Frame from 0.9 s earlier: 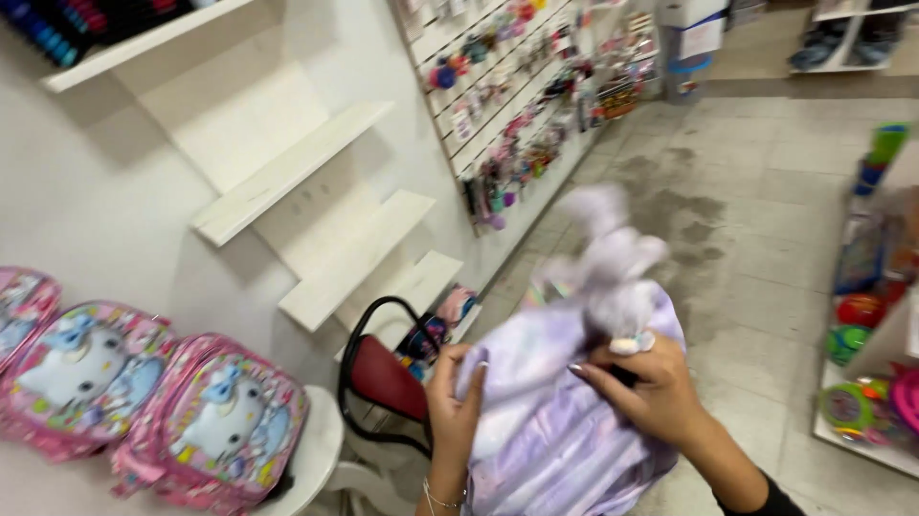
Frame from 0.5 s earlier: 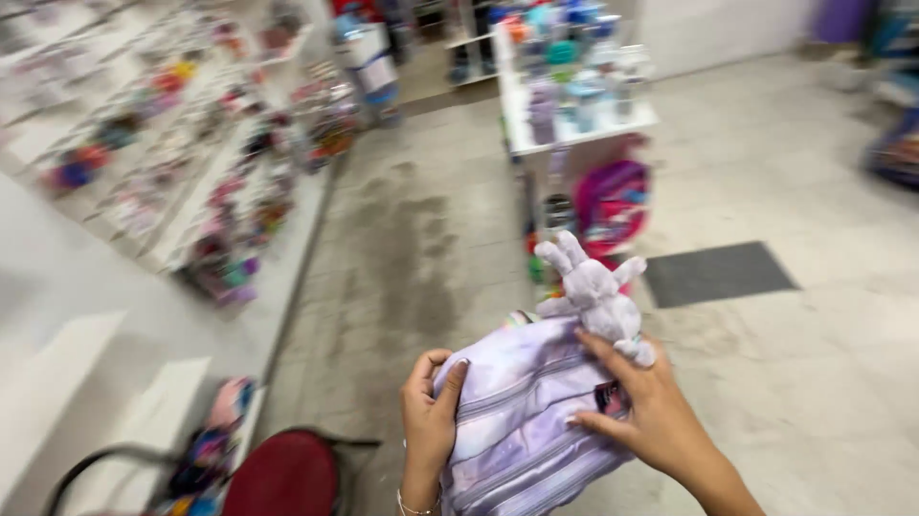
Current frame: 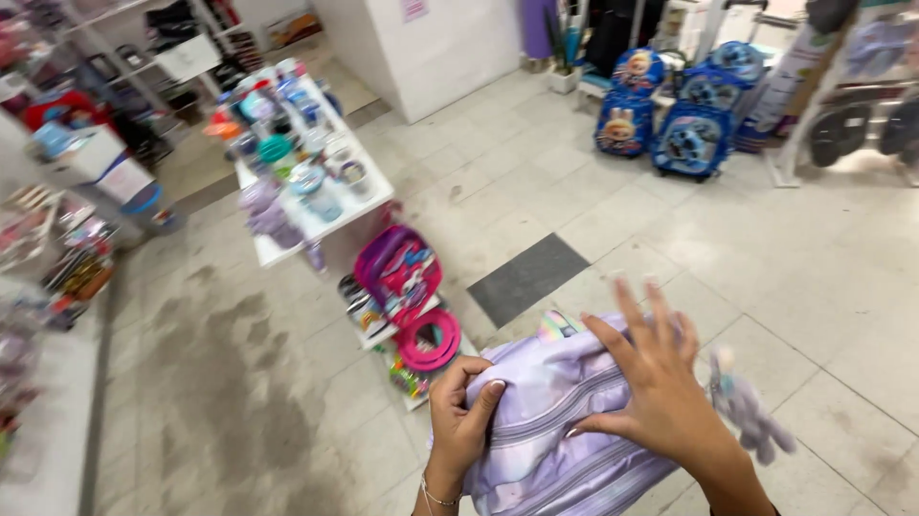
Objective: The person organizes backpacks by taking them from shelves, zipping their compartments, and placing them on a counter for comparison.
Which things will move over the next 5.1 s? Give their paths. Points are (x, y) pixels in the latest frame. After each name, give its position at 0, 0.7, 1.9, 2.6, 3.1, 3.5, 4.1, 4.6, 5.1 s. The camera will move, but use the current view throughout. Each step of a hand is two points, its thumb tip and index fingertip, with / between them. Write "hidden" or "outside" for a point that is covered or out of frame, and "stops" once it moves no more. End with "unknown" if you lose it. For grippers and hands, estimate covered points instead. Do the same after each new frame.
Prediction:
purple tie-dye backpack with bunny charm: (567, 427) (677, 91) outside outside outside outside outside outside outside
left hand: (499, 380)/(496, 378) (668, 134)/(669, 88) outside outside outside outside outside outside outside
right hand: (570, 435)/(580, 319) (671, 122)/(690, 133) outside outside outside outside outside outside outside

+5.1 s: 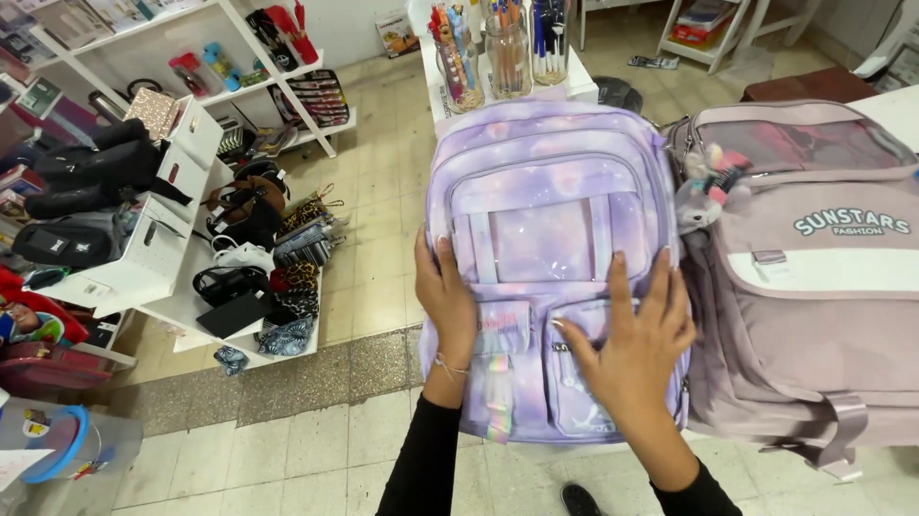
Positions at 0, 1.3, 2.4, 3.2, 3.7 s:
purple tie-dye backpack with bunny charm: (553, 265) (547, 319) stops
left hand: (439, 243)/(424, 224) (438, 357)/(441, 297) (501, 487)/(505, 341) outside/(693, 455) outside/(622, 442)
right hand: (560, 320)/(620, 256) outside outside outside/(752, 469) outside/(803, 497)

